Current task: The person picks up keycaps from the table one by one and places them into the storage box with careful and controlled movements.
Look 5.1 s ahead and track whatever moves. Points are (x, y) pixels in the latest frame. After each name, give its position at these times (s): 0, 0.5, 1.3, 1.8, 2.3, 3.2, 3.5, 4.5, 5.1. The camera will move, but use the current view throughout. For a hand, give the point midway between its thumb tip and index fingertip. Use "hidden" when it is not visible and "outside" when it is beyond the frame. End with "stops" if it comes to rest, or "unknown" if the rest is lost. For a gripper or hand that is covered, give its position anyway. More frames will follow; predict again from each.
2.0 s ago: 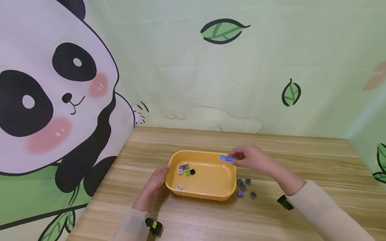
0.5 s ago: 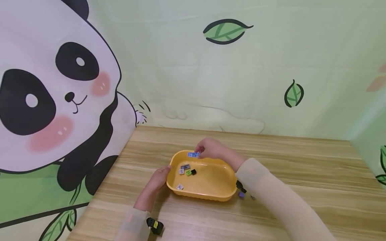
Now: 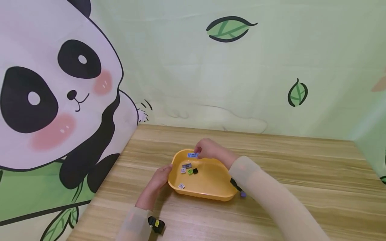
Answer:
long light blue keycap: (193, 155) (195, 161) (197, 163) stops
right hand: (194, 153) (196, 157) (195, 159) (196, 159) (197, 156) (221, 139) (236, 148) (252, 179) (251, 189)

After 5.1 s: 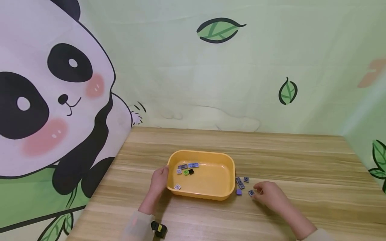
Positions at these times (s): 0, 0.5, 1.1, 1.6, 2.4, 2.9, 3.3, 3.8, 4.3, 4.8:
small gray square keycap: (251, 193) (251, 193) (251, 192) (251, 192) (249, 169) (224, 150) (205, 143) (190, 148) (178, 162) (177, 170)
right hand: (246, 187) (245, 191) (244, 188) (244, 187) (241, 167) (219, 149) (202, 142) (188, 147) (178, 159) (177, 166)

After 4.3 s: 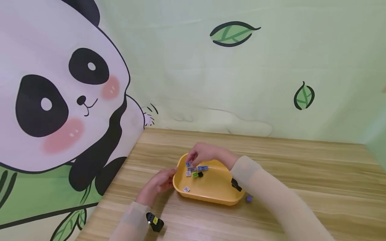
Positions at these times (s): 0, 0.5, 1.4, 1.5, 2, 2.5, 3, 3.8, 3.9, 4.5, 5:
small gray square keycap: (188, 164) (187, 172) (186, 181) stops
right hand: (188, 161) (187, 169) (185, 176) (186, 176) (187, 162) (197, 157) (209, 156) (245, 159) (251, 164) (261, 179) (257, 182)

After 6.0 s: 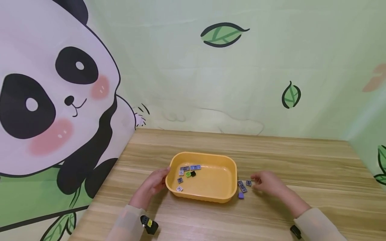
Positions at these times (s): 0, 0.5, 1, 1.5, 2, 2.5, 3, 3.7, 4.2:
small gray square keycap: (249, 183) (249, 183) (248, 183) (248, 182) (249, 174) (244, 164) (225, 159) (205, 157) (195, 158)
right hand: (245, 178) (243, 180) (243, 180) (243, 180) (243, 171) (239, 163) (222, 158) (205, 155) (195, 156)

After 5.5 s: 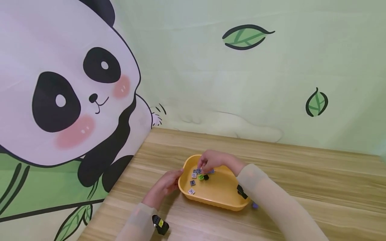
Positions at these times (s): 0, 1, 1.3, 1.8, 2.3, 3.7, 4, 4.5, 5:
small gray square keycap: (199, 170) (202, 184) stops
right hand: (198, 167) (201, 178) (201, 180) (198, 175) (202, 160) (250, 166) (253, 178) (252, 194) (250, 199)

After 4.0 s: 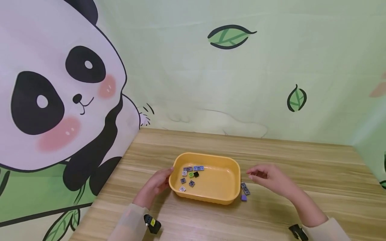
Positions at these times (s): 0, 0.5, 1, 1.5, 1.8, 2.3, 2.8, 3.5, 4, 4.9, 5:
small purple keycap: (244, 198) (244, 198) (244, 198) (243, 197) (243, 197) (244, 199) (247, 197) (247, 184) (243, 177) (214, 149) (210, 148)
right hand: (241, 171) (241, 187) (239, 192) (235, 192) (235, 193) (237, 196) (240, 193) (241, 181) (237, 175) (212, 150) (208, 149)

